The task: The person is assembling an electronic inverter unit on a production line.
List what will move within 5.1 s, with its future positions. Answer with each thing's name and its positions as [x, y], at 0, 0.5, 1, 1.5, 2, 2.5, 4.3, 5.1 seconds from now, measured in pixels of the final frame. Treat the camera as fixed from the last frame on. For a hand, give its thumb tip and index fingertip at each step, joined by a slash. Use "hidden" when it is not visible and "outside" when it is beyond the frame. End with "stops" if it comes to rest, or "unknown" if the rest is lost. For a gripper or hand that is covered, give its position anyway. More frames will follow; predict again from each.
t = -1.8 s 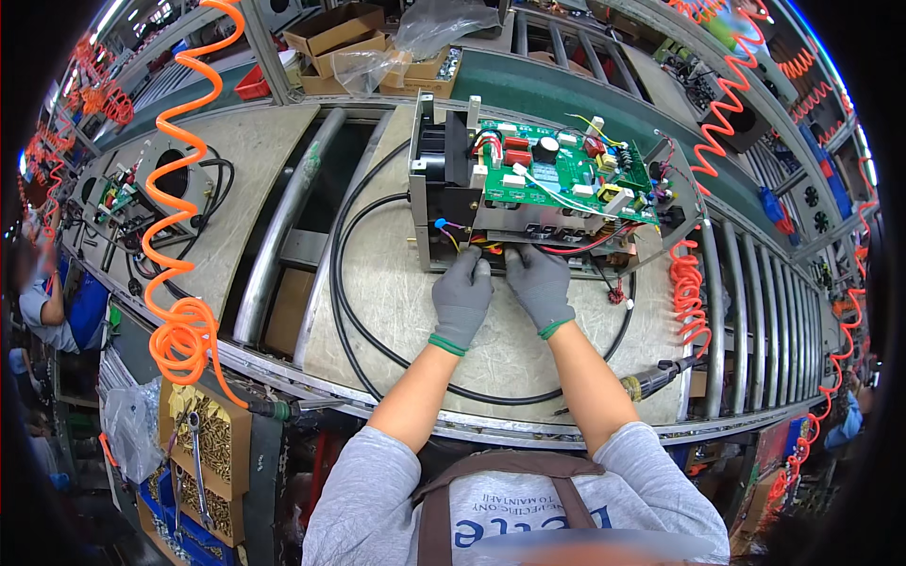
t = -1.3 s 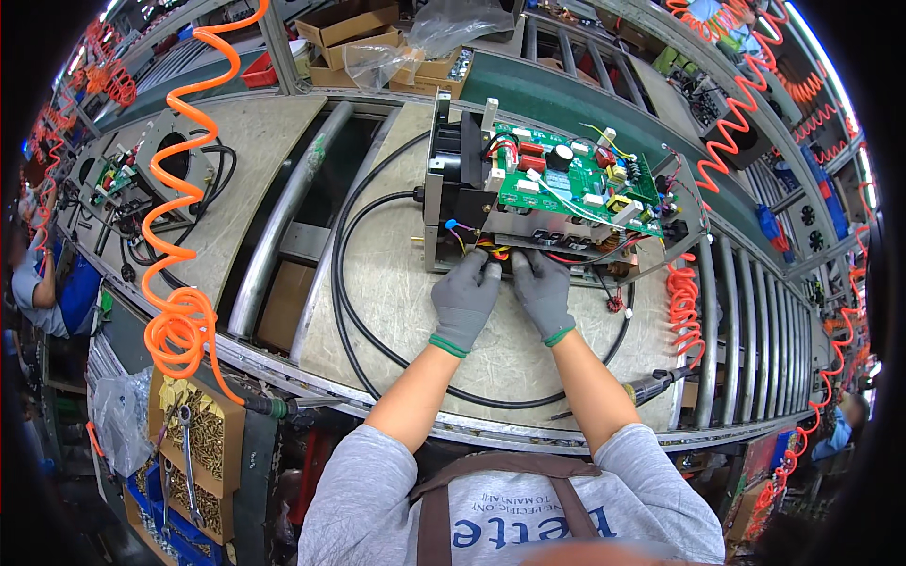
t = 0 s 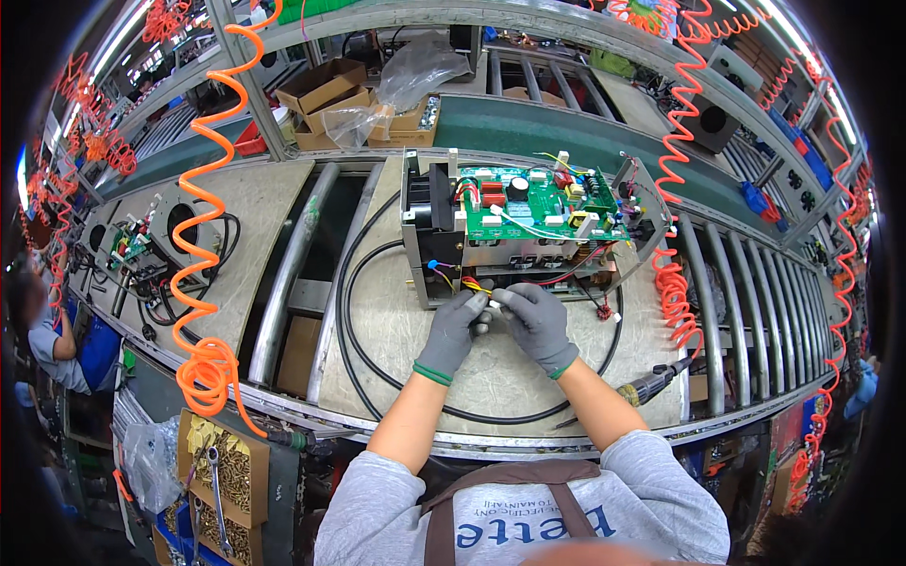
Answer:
left hand: [479, 293]/[490, 292] [481, 295]/[488, 294] [486, 307]/[485, 303] [491, 308]/[483, 309] [488, 302]/[484, 294] [474, 292]/[469, 285] [481, 307]/[473, 296] [467, 309]/[459, 277]
right hand: [508, 308]/[498, 291] [508, 312]/[507, 294] [500, 308]/[497, 296] [504, 302]/[503, 297] [508, 289]/[499, 290] [497, 293]/[497, 280] [497, 297]/[498, 284] [513, 319]/[510, 278]

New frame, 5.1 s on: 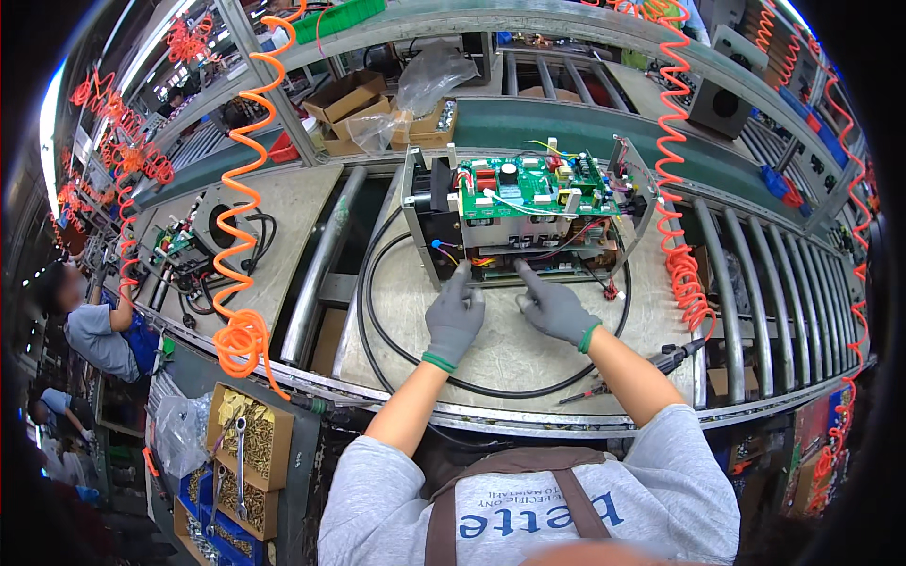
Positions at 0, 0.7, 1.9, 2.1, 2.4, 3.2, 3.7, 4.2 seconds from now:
left hand: [477, 293]/[469, 263] [491, 285]/[477, 257] [477, 263]/[458, 245] [579, 278]/[575, 258] [591, 286]/[581, 267] [588, 279]/[581, 261] [590, 289]/[588, 269] [596, 290]/[592, 272]
right hand: [521, 302]/[517, 263] [511, 301]/[505, 270] [602, 274]/[606, 252] [599, 272]/[607, 249] [598, 282]/[616, 251] [597, 287]/[610, 256] [601, 285]/[611, 255] [610, 277]/[620, 255]

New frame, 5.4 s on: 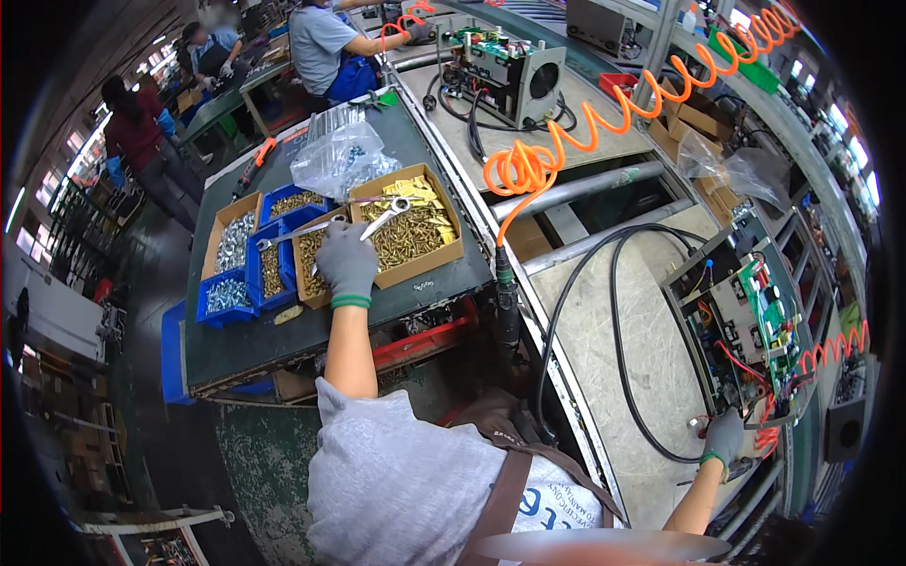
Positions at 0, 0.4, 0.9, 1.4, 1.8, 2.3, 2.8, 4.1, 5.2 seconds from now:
silver combination wrench: [372, 229] [437, 237] [666, 398] [725, 477] [739, 476] [768, 426] [708, 445] stops
left hand: [365, 243]/[364, 229] [431, 261]/[434, 241] [637, 410]/[639, 405] [780, 455]/[799, 440] [802, 429]/[798, 422] [811, 424]/[807, 419] stops
right hand: [723, 417]/[725, 418] [719, 413]/[717, 415] [684, 426]/[697, 409] [739, 496]/[727, 479] [735, 482]/[732, 478] [760, 421]/[753, 428] [708, 434]/[709, 436] [710, 441]/[707, 442] [699, 441]/[701, 441]

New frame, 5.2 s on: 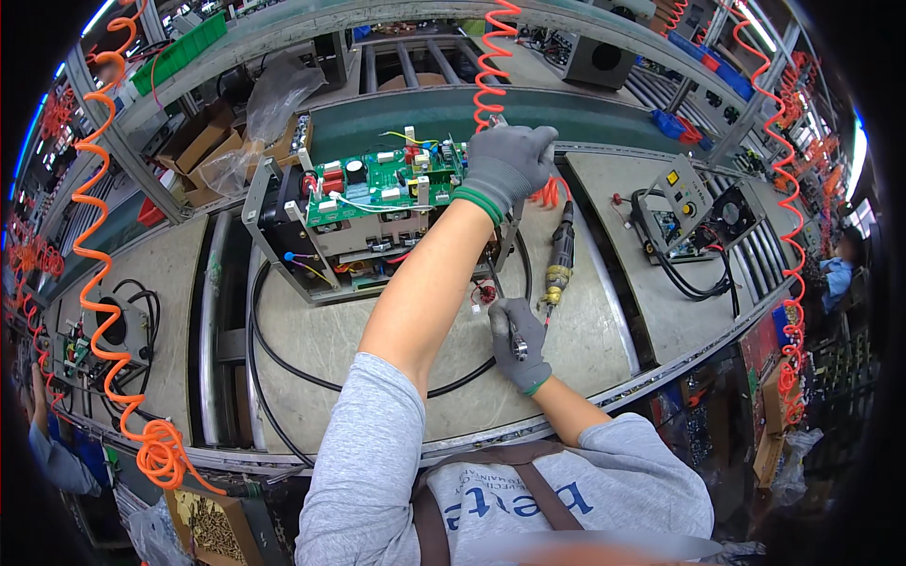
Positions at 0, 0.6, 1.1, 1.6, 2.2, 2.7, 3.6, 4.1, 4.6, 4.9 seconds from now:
open inverter unit with green circuit board: [375, 219] [375, 219] [375, 219] [375, 219] [375, 219] [375, 219] [384, 222] [358, 273] [291, 285] [291, 285]
silver combination wrench: [504, 306] [502, 309] [527, 281] [505, 311] [524, 291] [508, 311] [519, 201] [471, 379] [503, 375] [499, 371]
left hand: [547, 147]/[548, 137] [548, 146]/[549, 135] [547, 142]/[544, 137] [542, 127]/[539, 123] [538, 123]/[538, 119] [545, 147]/[546, 139] [297, 268]/[280, 281] [332, 189]/[345, 191] [203, 382]/[192, 358] [346, 484]/[324, 486]
right hand: [495, 311]/[497, 306] [490, 313]/[491, 308] [510, 277]/[513, 279] [491, 310]/[494, 305] [502, 281]/[507, 284] [503, 310]/[505, 310] [495, 160]/[489, 167] [443, 376]/[421, 363] [472, 425]/[457, 397] [469, 413]/[452, 383]

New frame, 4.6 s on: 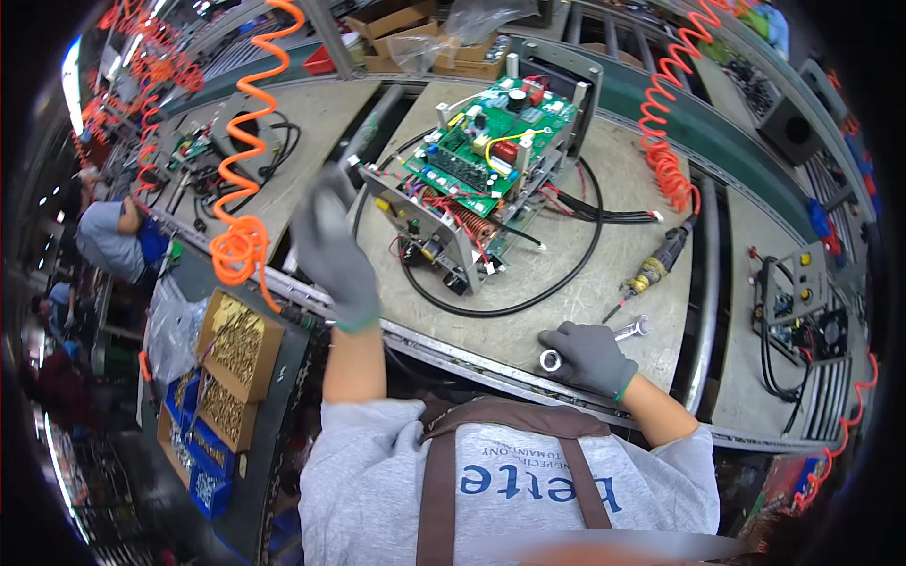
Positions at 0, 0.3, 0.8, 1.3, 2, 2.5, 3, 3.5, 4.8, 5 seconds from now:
black pneumatic angle wrench: [353, 348] [353, 348] [364, 356] [352, 358] [572, 422] [579, 288] [540, 249] [527, 256] [521, 267] [521, 273]
left hand: [335, 198]/[334, 175] [397, 368]/[375, 360] [391, 349]/[387, 345] [374, 357]/[360, 354] [509, 399]/[527, 367] [444, 296]/[414, 261] [458, 288]/[440, 255] [455, 297]/[435, 256] [456, 294]/[437, 269] [458, 291]/[439, 265]
right hand: [547, 372]/[548, 340] [553, 357]/[554, 322] [481, 274]/[486, 246] [489, 231]/[499, 227] [566, 409]/[566, 372] [541, 342]/[552, 339] [515, 330]/[539, 322] [515, 348]/[536, 329] [510, 346]/[529, 329] [509, 345]/[529, 327]

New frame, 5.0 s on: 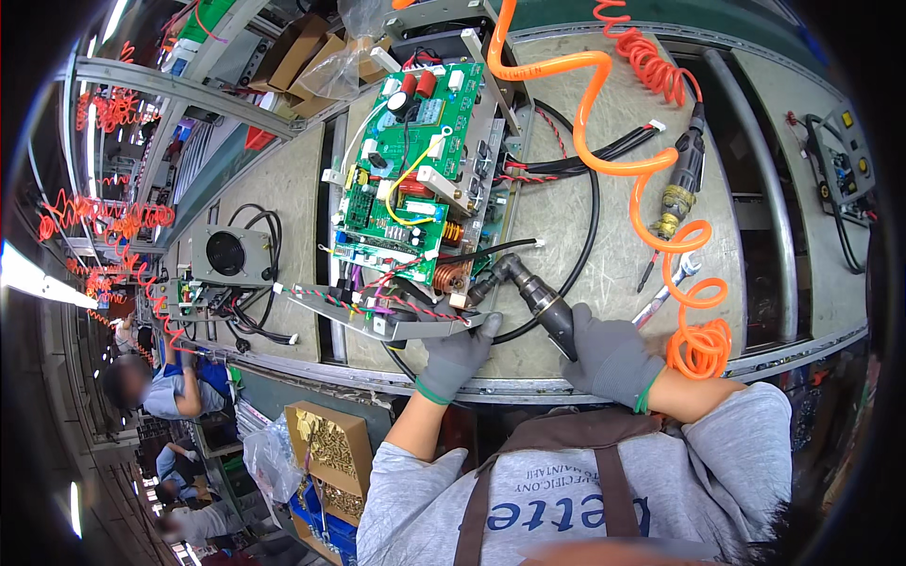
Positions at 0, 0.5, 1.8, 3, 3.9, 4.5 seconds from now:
silver combination wrench: [654, 306] [654, 306] [654, 306] [596, 326] [537, 309] [557, 287]
black pneumatic angle wrench: [548, 310] [603, 334] [405, 422] [389, 421] stops
left hand: [499, 317]/[467, 299] [513, 348]/[467, 322] [422, 395]/[407, 400] [474, 348]/[426, 334] [491, 307]/[454, 282] [495, 296]/[471, 268]
right hand: [573, 357]/[587, 328] [624, 366]/[635, 326] [561, 410]/[551, 403] [626, 338]/[622, 323] [567, 329]/[557, 309] [569, 313]/[574, 302]

